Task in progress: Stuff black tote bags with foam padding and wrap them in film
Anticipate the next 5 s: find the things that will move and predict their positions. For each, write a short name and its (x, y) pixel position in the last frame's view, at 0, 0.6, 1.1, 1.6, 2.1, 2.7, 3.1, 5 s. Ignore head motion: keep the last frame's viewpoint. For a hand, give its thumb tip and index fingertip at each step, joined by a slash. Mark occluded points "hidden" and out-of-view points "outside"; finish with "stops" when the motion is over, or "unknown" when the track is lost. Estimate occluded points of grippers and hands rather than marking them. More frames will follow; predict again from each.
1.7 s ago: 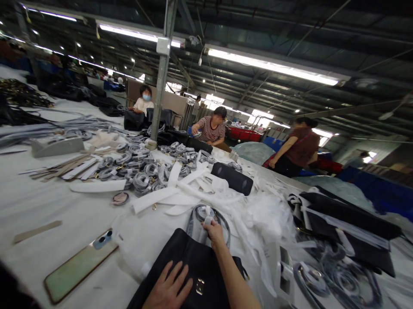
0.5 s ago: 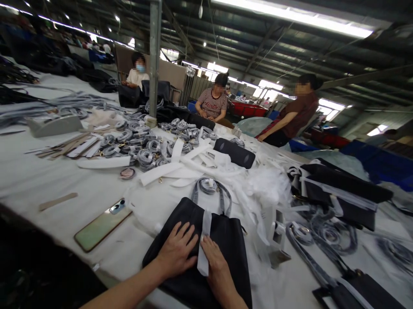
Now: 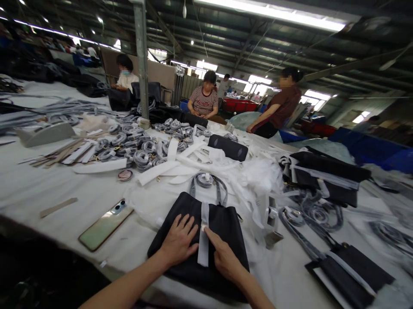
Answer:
black tote bag: (201, 245) (201, 230) (201, 230) (201, 230) (201, 230) (201, 230) (201, 226) (200, 227)
white foam strip: (158, 171) (158, 171) (164, 167) (134, 165) (131, 236) (131, 222) (127, 220) hidden
left hand: (197, 243)/(199, 225) (193, 233)/(198, 225) (159, 176)/(157, 168) (134, 173)/(131, 167) (123, 247)/(131, 230) (129, 212)/(129, 204) (124, 212)/(125, 202) unknown
right hand: (218, 251)/(204, 228) (198, 229)/(201, 217) (200, 229)/(201, 214) (198, 227)/(201, 214) (198, 228)/(199, 215) (169, 240)/(157, 214) (169, 230)/(171, 232) (163, 240)/(169, 220)

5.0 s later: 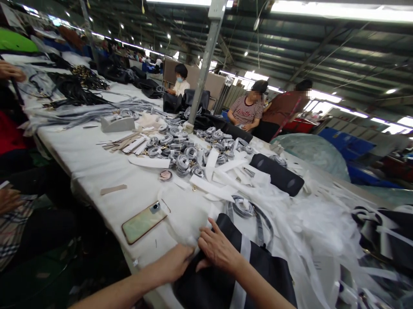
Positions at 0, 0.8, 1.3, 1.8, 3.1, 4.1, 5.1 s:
black tote bag: (236, 273) (236, 267) (237, 263) (239, 262) (245, 274) (243, 295) (233, 286)
white foam strip: (210, 188) (210, 188) (210, 188) (210, 188) (218, 184) outside (271, 292)
right hand: (193, 272)/(202, 248) (196, 254)/(204, 240) (205, 225)/(207, 228) (201, 219)/(204, 226) (227, 287)/(232, 269) outside outside

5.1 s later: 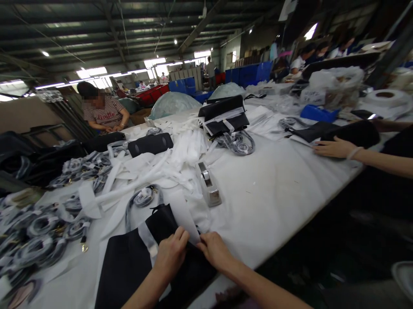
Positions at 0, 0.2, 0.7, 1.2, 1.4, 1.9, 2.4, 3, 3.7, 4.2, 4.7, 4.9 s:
black tote bag: (154, 262) (154, 263) (155, 261) (156, 252) (158, 252) (159, 253) (159, 255) (156, 268) (150, 270) stops
white foam strip: (186, 219) (187, 221) (188, 217) (188, 211) (188, 208) (188, 211) (189, 213) (196, 220) hidden hidden hidden hidden
left hand: (180, 244)/(186, 243) (181, 245)/(187, 241) (193, 251)/(194, 239) (184, 245)/(193, 227) (178, 228)/(188, 221) (170, 222)/(176, 218) (182, 234)/(187, 212) (194, 227)/(192, 223) (100, 274)/(94, 265) (74, 287)/(77, 290) outside outside
right hand: (201, 245)/(201, 251) (205, 249)/(206, 255) (211, 252)/(209, 263) unknown

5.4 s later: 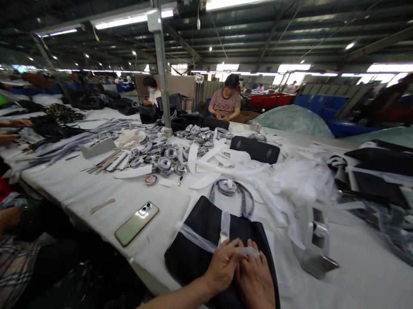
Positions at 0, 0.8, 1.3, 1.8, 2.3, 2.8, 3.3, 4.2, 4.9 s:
long translucent film strip: (210, 245) (222, 253) (221, 256) (220, 256) (220, 257) (224, 251) (225, 250) (221, 251) (221, 250)
left hand: (241, 253)/(251, 257) (252, 268)/(257, 255) (253, 288)/(264, 270) (260, 303)/(271, 282) (259, 303)/(269, 281) (204, 260)/(208, 241) (209, 269)/(229, 257) (237, 283)/(239, 257) (242, 287)/(240, 257)
right hand: (240, 261)/(239, 245) (262, 270)/(258, 266) (271, 273)/(267, 287) (275, 271)/(271, 290) (271, 283)/(260, 275) (278, 264)/(277, 282) (276, 263)/(275, 256) (269, 262)/(269, 254) (248, 274)/(243, 258)

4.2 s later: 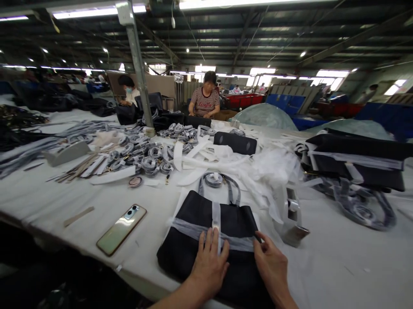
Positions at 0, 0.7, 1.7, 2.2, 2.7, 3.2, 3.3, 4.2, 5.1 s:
long translucent film strip: (213, 238) (212, 236) (215, 237) (216, 246) (217, 243) (218, 243) (217, 242) (217, 245) (211, 238)
left hand: (230, 264)/(230, 240) (234, 266)/(230, 239) (246, 273)/(242, 243) (242, 270)/(249, 253) (234, 263)/(248, 251) (249, 251)/(252, 250) (247, 248)/(249, 252) (250, 260)/(255, 261) (268, 286)/(265, 254)
right hand: (255, 238)/(255, 232) (238, 253)/(233, 240) (244, 257)/(236, 240) (279, 270)/(272, 253) (299, 240)/(295, 252) (319, 250)/(312, 256) (324, 249)/(315, 256) (344, 252)/(350, 288) (241, 219)/(245, 236)

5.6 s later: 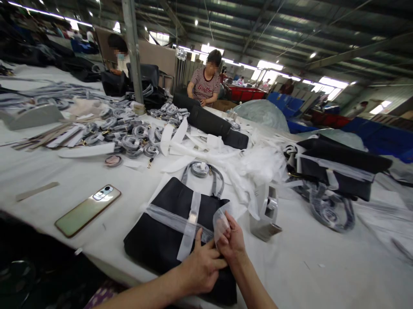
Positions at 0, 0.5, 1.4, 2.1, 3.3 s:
left hand: (220, 270)/(229, 268) (214, 268)/(231, 254) (213, 271)/(222, 270) (183, 245)/(197, 230) (166, 218)/(159, 226)
right hand: (225, 212)/(228, 229) (234, 210)/(235, 228) (217, 211)/(219, 229) (190, 227)/(196, 243) (187, 227)/(182, 219)

